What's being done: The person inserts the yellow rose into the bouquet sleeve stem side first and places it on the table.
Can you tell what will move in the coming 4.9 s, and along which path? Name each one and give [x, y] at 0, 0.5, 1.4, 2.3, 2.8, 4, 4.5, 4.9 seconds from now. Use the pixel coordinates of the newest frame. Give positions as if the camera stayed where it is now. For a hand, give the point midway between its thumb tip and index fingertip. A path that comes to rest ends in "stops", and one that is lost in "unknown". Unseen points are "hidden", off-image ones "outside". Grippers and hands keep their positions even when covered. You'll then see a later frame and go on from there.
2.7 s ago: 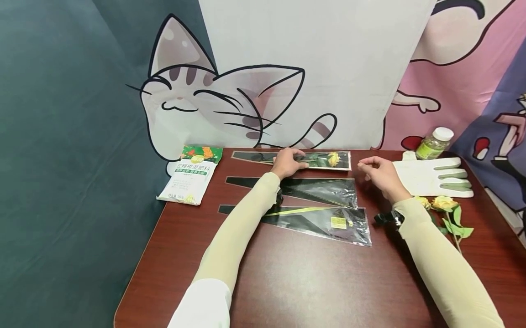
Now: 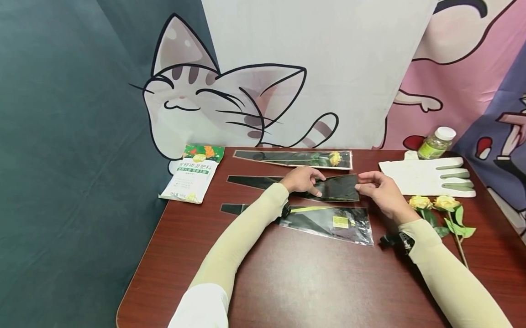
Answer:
left hand: [324, 189] [324, 189] [328, 182] [346, 185] [349, 183] [347, 186] stops
right hand: [357, 182] [353, 186] [354, 187] [351, 187] [348, 188] [356, 190] [354, 189] [361, 189]

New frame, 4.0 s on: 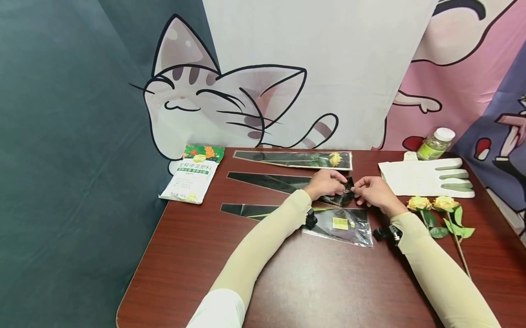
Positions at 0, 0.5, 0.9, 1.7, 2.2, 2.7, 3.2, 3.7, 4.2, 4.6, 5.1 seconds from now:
yellow rose with stem: [426, 225] [426, 225] [426, 225] [426, 225] [426, 225] [426, 225] [426, 225] [425, 239] [424, 238] [417, 230] [402, 208]
right hand: [355, 190] [354, 189] [361, 189] [399, 206] [423, 221] [441, 244] [438, 260] [435, 255] [433, 251] [432, 248] [414, 228]

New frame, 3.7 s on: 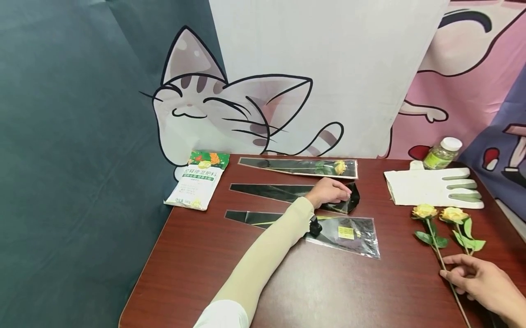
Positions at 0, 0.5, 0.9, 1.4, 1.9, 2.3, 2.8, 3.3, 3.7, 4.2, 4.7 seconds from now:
yellow rose with stem: [438, 251] [437, 249] [432, 242] [417, 220] [406, 199] [395, 184] [399, 171] [400, 175] [403, 178] [407, 181] [403, 179]
right hand: [444, 266] [442, 262] [440, 258] [421, 238] [404, 213] [392, 192] [391, 176] [387, 178] [387, 179] [389, 179] [385, 177]

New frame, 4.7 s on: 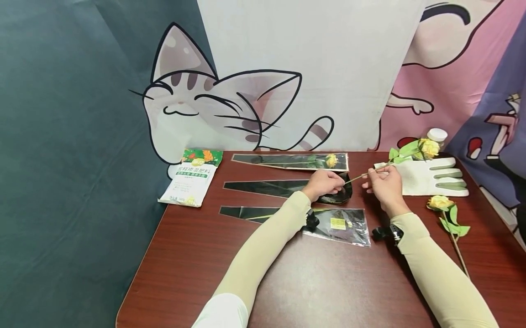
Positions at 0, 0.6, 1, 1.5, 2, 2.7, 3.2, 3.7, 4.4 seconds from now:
yellow rose with stem: [384, 167] [371, 167] [370, 169] [366, 171] [366, 171] [370, 171] [368, 173] [369, 174] [361, 174]
right hand: [374, 169] [363, 171] [361, 172] [360, 172] [364, 172] [369, 170] [368, 172] [368, 171] [361, 172]

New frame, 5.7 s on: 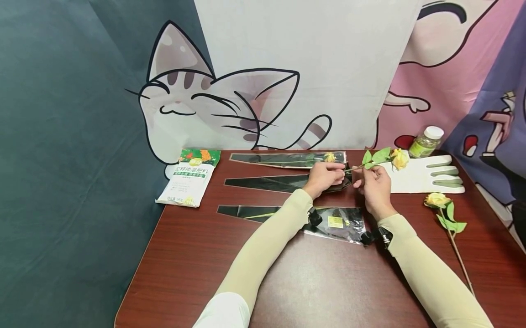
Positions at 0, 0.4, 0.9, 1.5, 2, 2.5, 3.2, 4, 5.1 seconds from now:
yellow rose with stem: [355, 169] [356, 168] [351, 172] [346, 175] [343, 174] [345, 172] [338, 174] [347, 175] [333, 176]

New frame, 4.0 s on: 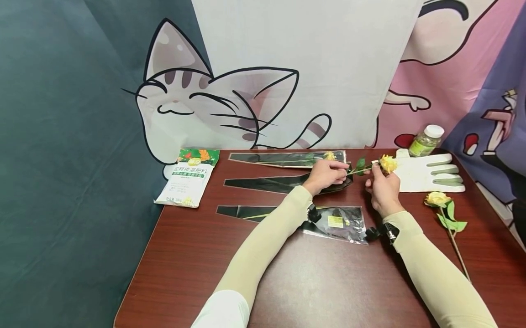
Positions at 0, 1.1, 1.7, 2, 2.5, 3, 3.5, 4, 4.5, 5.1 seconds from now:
yellow rose with stem: [347, 174] [333, 175] [330, 175] [327, 176] [321, 177] [317, 178] [311, 178] [308, 179] [307, 180] [303, 181]
right hand: [375, 164] [360, 167] [373, 166] [370, 168] [364, 170] [360, 170] [353, 172] [349, 174] [356, 176] [349, 178]

